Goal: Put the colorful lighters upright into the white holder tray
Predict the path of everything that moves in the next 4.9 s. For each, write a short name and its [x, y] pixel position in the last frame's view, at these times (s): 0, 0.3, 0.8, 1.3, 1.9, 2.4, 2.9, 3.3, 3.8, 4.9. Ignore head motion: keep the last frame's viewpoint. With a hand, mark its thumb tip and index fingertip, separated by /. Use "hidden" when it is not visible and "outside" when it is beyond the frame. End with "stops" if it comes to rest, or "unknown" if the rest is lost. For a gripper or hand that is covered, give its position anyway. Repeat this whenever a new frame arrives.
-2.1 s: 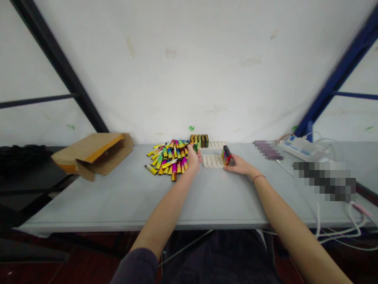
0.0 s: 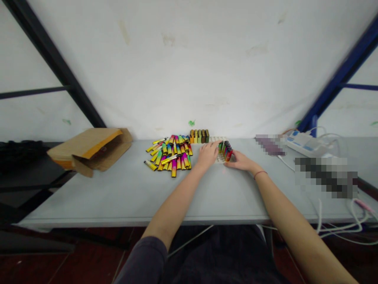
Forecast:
magenta and gold lighter: hidden hidden [185, 149] [194, 145] [204, 148] [205, 149] [205, 149] [205, 149] [205, 149] [219, 150]
left hand: [218, 149]/[222, 143] [195, 151]/[193, 153] [189, 156]/[184, 157] [196, 135]/[196, 140] [200, 135]/[207, 146] [201, 138]/[205, 152] [202, 142]/[206, 150] [200, 139]/[206, 151] [202, 143]/[206, 151] [220, 151]/[222, 148]

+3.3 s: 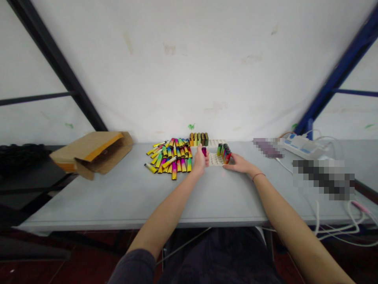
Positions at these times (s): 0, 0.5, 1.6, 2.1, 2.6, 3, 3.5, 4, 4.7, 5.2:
magenta and gold lighter: [204, 151] [205, 152] [219, 152] stops
green and gold lighter: hidden [189, 164] [189, 164] [189, 164] [190, 166] [190, 167] [203, 151] stops
left hand: [200, 141]/[206, 154] [202, 145]/[206, 154] [219, 154]/[221, 151] [217, 155]/[222, 146] [197, 154]/[197, 153] [193, 164]/[188, 161] [202, 146]/[202, 149] [196, 139]/[203, 152] [195, 142]/[200, 152] [197, 144]/[203, 151]

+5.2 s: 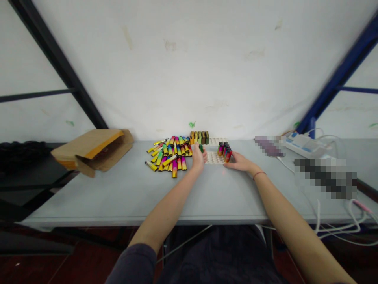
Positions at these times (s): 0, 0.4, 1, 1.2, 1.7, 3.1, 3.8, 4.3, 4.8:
green and gold lighter: [201, 149] [211, 148] [219, 153] stops
pink and gold lighter: hidden hidden hidden hidden [175, 166] [210, 149] [206, 151] [202, 151] [207, 147]
left hand: [198, 142]/[203, 149] [214, 147]/[214, 145] [218, 154]/[220, 148] [217, 154]/[221, 149] [190, 154]/[188, 155] [214, 143]/[214, 147] [203, 143]/[206, 152] [200, 140]/[203, 152] [210, 146]/[212, 147]

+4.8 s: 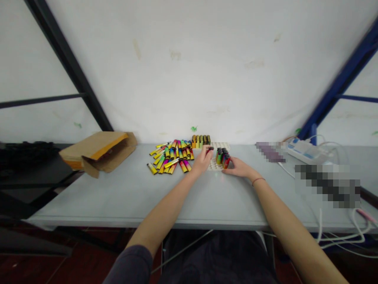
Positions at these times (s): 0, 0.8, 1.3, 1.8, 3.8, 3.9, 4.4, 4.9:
pink and gold lighter: [209, 151] [219, 157] stops
purple and gold lighter: [187, 166] [187, 166] [187, 166] hidden hidden [199, 153] stops
left hand: [211, 150]/[213, 151] [220, 160]/[222, 154] [217, 158]/[219, 152] unknown

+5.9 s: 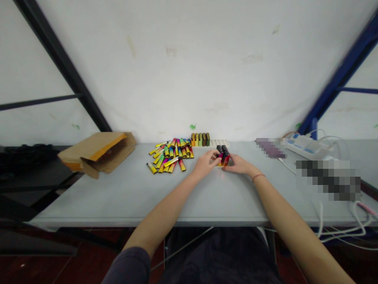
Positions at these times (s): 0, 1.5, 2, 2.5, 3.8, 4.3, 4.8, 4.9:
red and gold lighter: [182, 165] [195, 152] [194, 145] [198, 151] [195, 150] [194, 150] [198, 145] [202, 146]
left hand: [220, 159]/[221, 155] [196, 156]/[196, 155] [194, 142]/[197, 148] [194, 141]/[199, 151] [192, 142]/[196, 152] [190, 141]/[195, 152] [203, 142]/[201, 143] [205, 146]/[203, 144]
right hand: [223, 168]/[221, 159] [223, 168]/[222, 159] [222, 168]/[222, 158] [218, 169]/[219, 154] [215, 167]/[216, 157] stops

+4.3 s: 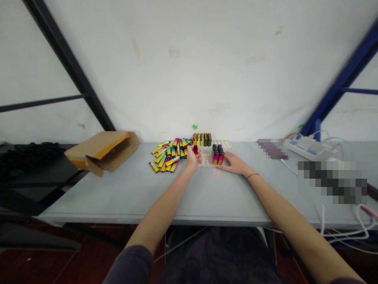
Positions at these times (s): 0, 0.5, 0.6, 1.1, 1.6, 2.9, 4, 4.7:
red and gold lighter: [196, 150] [200, 145] [203, 147] [208, 150] stops
left hand: [192, 142]/[196, 152] [204, 142]/[202, 143] [206, 146]/[205, 144] [210, 153]/[211, 149] [202, 155]/[206, 143] [196, 137]/[201, 149] [192, 143]/[195, 152] [193, 144]/[196, 153]

